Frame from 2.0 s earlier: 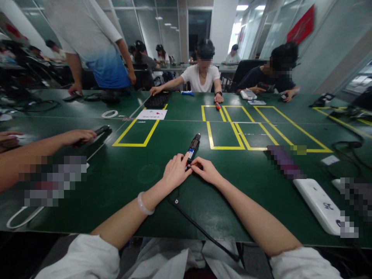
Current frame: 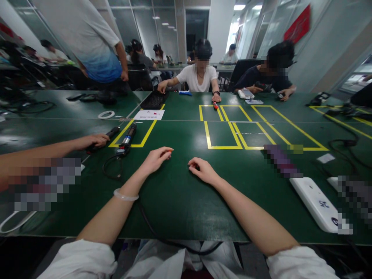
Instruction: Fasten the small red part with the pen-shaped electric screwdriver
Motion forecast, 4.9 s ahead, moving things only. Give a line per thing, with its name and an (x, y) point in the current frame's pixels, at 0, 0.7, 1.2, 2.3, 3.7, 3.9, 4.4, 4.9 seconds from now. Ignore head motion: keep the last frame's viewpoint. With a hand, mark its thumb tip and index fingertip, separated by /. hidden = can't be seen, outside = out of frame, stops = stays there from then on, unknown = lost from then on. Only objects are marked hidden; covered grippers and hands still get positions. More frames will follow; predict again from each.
black pen-shaped electric screwdriver: (126, 140) (126, 140) (126, 140) (127, 139) (188, 154) (188, 154) (188, 152) (162, 142)
small red part: (171, 151) (188, 165) (188, 165) (186, 166) (188, 167) (188, 167) hidden hidden
left hand: (169, 153)/(172, 150) (187, 167)/(190, 163) (187, 168)/(189, 165) (134, 150)/(126, 144) (186, 174)/(188, 157) (186, 174)/(188, 157) (186, 168)/(186, 155) (162, 154)/(158, 145)

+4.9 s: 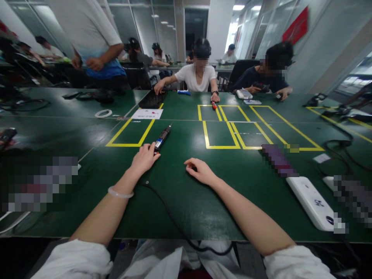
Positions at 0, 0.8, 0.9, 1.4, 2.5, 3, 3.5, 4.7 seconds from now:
black pen-shaped electric screwdriver: (160, 142) (122, 138) (122, 138) (120, 140) (120, 140) (122, 139) (129, 140) (182, 154)
left hand: (160, 154)/(156, 145) (125, 152)/(118, 147) (123, 149)/(118, 149) (179, 164)/(182, 154) (185, 168)/(185, 166) (132, 149)/(121, 140) (137, 150)/(128, 147) (183, 172)/(183, 156)

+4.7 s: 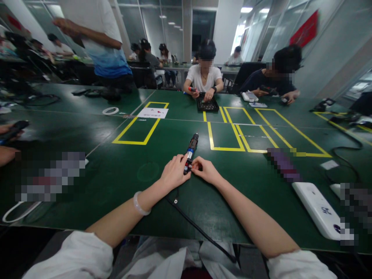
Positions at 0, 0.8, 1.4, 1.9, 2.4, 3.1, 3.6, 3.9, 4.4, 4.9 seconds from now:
black pen-shaped electric screwdriver: (190, 153) (188, 151) (155, 138) (130, 137) (132, 138) (132, 138) (132, 138) (132, 138) (131, 138) (147, 139)
small red part: (190, 167) hidden hidden hidden (164, 148) (191, 164) stops
left hand: (189, 171)/(189, 156) (187, 166)/(186, 152) (156, 149)/(152, 140) (132, 148)/(126, 142) (163, 150)/(164, 148) (193, 167)/(192, 163) (192, 168)/(192, 165) (178, 152)/(179, 151) (135, 150)/(126, 145) (151, 153)/(144, 145)

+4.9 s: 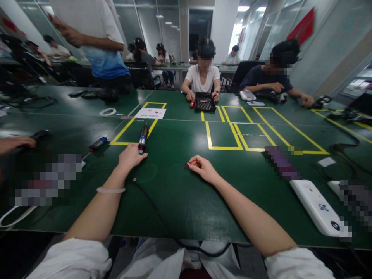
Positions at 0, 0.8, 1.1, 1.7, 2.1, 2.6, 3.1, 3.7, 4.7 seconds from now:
black pen-shaped electric screwdriver: (143, 140) (190, 153) (190, 153) (183, 149) (145, 138) (130, 137) stops
left hand: (148, 154)/(141, 146) (185, 172)/(187, 156) (187, 172)/(187, 156) (181, 163)/(179, 150) (147, 148)/(141, 141) (132, 148)/(127, 143) (158, 147)/(158, 145) (189, 164)/(187, 164) (176, 154)/(178, 150)

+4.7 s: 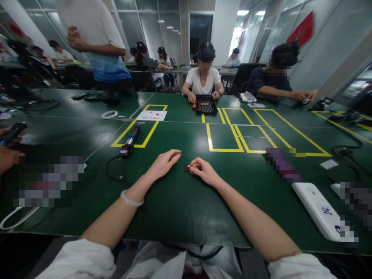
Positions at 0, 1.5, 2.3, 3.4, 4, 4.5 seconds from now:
black pen-shaped electric screwdriver: (130, 142) (190, 155) (193, 154) (138, 139) (136, 139) (135, 141)
left hand: (178, 156)/(179, 153) (186, 173)/(188, 158) (189, 170)/(189, 156) (140, 149)/(134, 143) (141, 146)/(139, 145) (189, 172)/(191, 166)

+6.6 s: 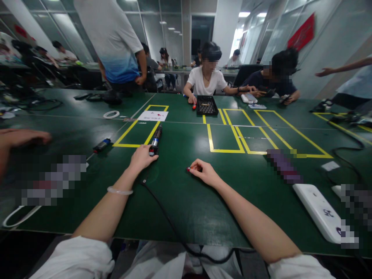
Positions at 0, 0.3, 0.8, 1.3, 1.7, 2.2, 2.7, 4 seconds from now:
black pen-shaped electric screwdriver: (155, 143) (181, 148) (195, 155) (195, 154) (188, 152) (145, 140) (133, 139) (132, 140)
left hand: (158, 156)/(152, 147) (179, 166)/(177, 153) (189, 174)/(191, 159) (192, 172)/(191, 158) (185, 166)/(183, 154) (147, 150)/(140, 145) (135, 149)/(130, 147) (192, 169)/(193, 168)

